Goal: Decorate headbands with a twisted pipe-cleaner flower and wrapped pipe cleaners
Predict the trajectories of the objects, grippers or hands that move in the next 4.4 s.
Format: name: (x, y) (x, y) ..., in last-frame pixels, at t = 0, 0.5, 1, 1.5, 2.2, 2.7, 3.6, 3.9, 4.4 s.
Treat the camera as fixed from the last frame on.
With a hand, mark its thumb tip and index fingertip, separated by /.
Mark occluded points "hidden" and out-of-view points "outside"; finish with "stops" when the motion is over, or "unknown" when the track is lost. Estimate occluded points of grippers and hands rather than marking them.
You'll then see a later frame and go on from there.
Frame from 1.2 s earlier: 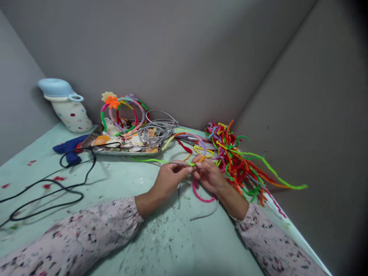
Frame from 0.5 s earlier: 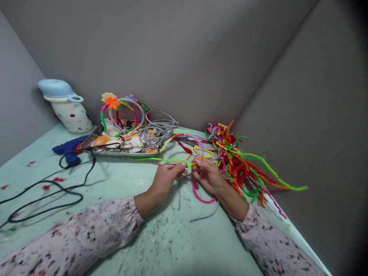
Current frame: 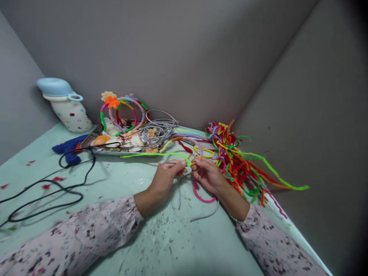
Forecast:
lime green pipe cleaner: (158, 154) (156, 157) (150, 166) (146, 167) (145, 172) (147, 192) (152, 213) (149, 203) (157, 212)
partly wrapped metal headband: (187, 140) (186, 142) (185, 147) (184, 151) stops
left hand: (187, 162)/(188, 170) (189, 164)/(191, 170) (190, 166)/(190, 168) (189, 167)/(190, 168) (187, 167)/(190, 168) (186, 168)/(191, 167) (188, 171)/(192, 171) (188, 166)/(189, 171) (192, 168)/(186, 175)

